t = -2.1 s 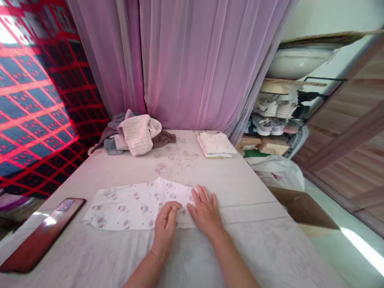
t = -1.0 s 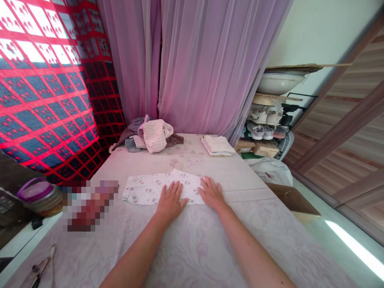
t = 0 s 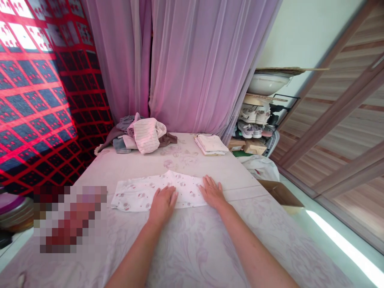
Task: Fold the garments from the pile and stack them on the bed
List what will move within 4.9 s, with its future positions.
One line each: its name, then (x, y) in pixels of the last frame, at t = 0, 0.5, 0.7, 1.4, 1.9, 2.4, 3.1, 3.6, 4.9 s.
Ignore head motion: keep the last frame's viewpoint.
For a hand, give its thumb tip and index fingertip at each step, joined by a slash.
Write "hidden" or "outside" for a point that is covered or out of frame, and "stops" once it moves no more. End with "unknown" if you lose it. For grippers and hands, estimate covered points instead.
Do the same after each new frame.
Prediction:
left hand: (177, 194)/(176, 190) (124, 183)/(136, 177) (123, 183)/(136, 177) (134, 178)/(143, 174) (142, 178)/(149, 174) (163, 189)/(167, 186) (171, 194)/(176, 188) (169, 192)/(173, 191) (175, 198)/(173, 191)
right hand: (200, 185)/(202, 177) (191, 186)/(194, 177) (174, 189)/(177, 177) (176, 198)/(173, 193) (177, 197)/(174, 199) (178, 191)/(175, 195) (178, 190)/(175, 190) (175, 197)/(172, 201) (177, 179)/(176, 181)

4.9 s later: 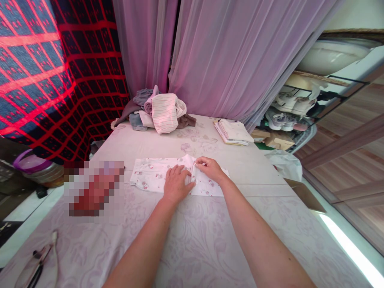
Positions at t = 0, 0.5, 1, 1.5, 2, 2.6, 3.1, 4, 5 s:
left hand: (193, 183)/(191, 176) (193, 185)/(191, 181) (193, 185)/(192, 180) (193, 184)/(192, 180) (193, 181)/(191, 179) (193, 181)/(192, 178) (192, 180)/(192, 179) (163, 161)/(161, 157) (170, 169)/(164, 161)
right hand: (196, 165)/(195, 166) (195, 165)/(190, 164) (200, 169)/(194, 166) (194, 167)/(190, 169) (200, 160)/(197, 163) (198, 172)/(195, 165) (212, 173)/(216, 165) (186, 176)/(188, 165) (187, 155)/(183, 153)

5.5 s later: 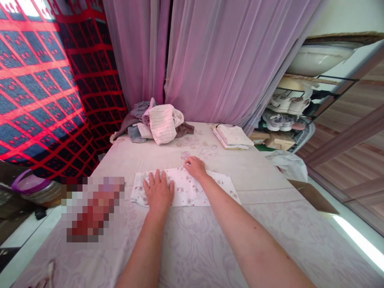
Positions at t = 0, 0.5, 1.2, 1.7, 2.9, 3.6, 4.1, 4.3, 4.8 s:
white baby pants with purple print: (184, 188) (184, 186) (184, 185) (185, 185) (185, 186) (186, 188) (176, 191) (174, 184) (160, 185)
left hand: (170, 181)/(163, 172) (171, 180)/(163, 171) (173, 179)/(170, 169) (205, 187)/(200, 174) (174, 208)/(172, 193) (182, 201)/(183, 189) (201, 174)/(198, 177) (174, 167)/(173, 166) (139, 185)/(137, 176)
right hand: (186, 164)/(184, 162) (189, 175)/(191, 164) (218, 187)/(219, 177) (221, 188)/(222, 176) (231, 193)/(234, 196) (234, 192)/(233, 189) (206, 194)/(203, 191) (215, 188)/(210, 188) (196, 191)/(193, 188)

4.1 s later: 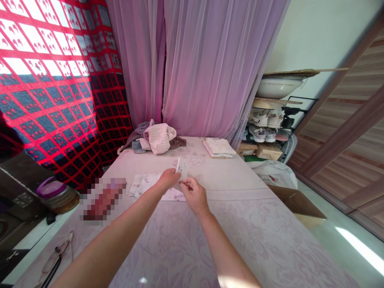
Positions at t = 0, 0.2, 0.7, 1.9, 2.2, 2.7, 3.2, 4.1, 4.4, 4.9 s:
white baby pants with purple print: (163, 184) (163, 181) (155, 186) (190, 192) stops
left hand: (184, 173)/(182, 176) (163, 168)/(163, 168) (138, 184)/(137, 179) (186, 188)/(185, 180) (187, 189)/(184, 180) (187, 189)/(185, 180) (180, 192)/(177, 180) (175, 188)/(175, 179) stops
right hand: (183, 184)/(182, 184) (192, 182)/(191, 184) (183, 190)/(181, 188) (196, 182)/(198, 174) (195, 183)/(198, 177) (195, 190)/(198, 181) (198, 180)/(201, 173) (181, 187)/(181, 178) (185, 186)/(186, 178) (201, 183)/(203, 176)

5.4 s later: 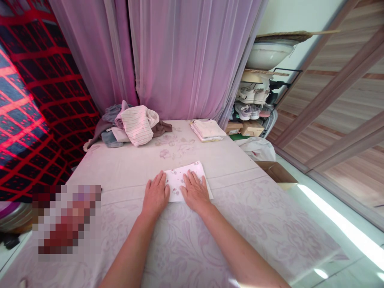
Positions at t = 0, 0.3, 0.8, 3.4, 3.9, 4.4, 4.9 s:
white baby pants with purple print: (183, 182) (185, 183) (184, 182) (211, 125) stops
left hand: (166, 186)/(167, 174) (163, 182)/(163, 172) (153, 178)/(154, 170) unknown
right hand: (180, 187)/(182, 176) (203, 175)/(205, 168) (198, 178)/(199, 178) (209, 138)/(206, 133) (210, 155)/(209, 149) (204, 179)/(200, 173) (206, 190)/(202, 182)

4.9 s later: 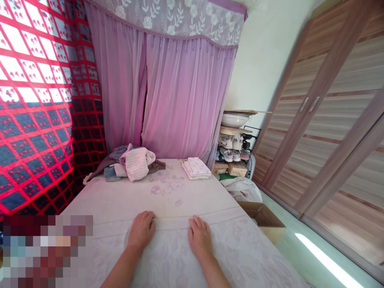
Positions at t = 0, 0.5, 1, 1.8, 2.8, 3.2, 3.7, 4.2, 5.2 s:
pale pink striped garment: (138, 163) (138, 163) (138, 163) (138, 163) (138, 163) (138, 163) (138, 163) (140, 163) (163, 195)
left hand: (152, 222)/(156, 218) (152, 224)/(157, 218) (158, 221)/(155, 211) (157, 221)/(155, 211) (158, 222)/(155, 212) (145, 196)/(143, 189) (141, 187)/(143, 182) (145, 181)/(147, 174) (158, 214)/(159, 214)
right hand: (193, 229)/(189, 220) (191, 214)/(186, 212) (191, 214)/(186, 213) (190, 214)/(186, 213) (188, 208)/(183, 206) (189, 204)/(185, 204) (186, 206)/(181, 206) stops

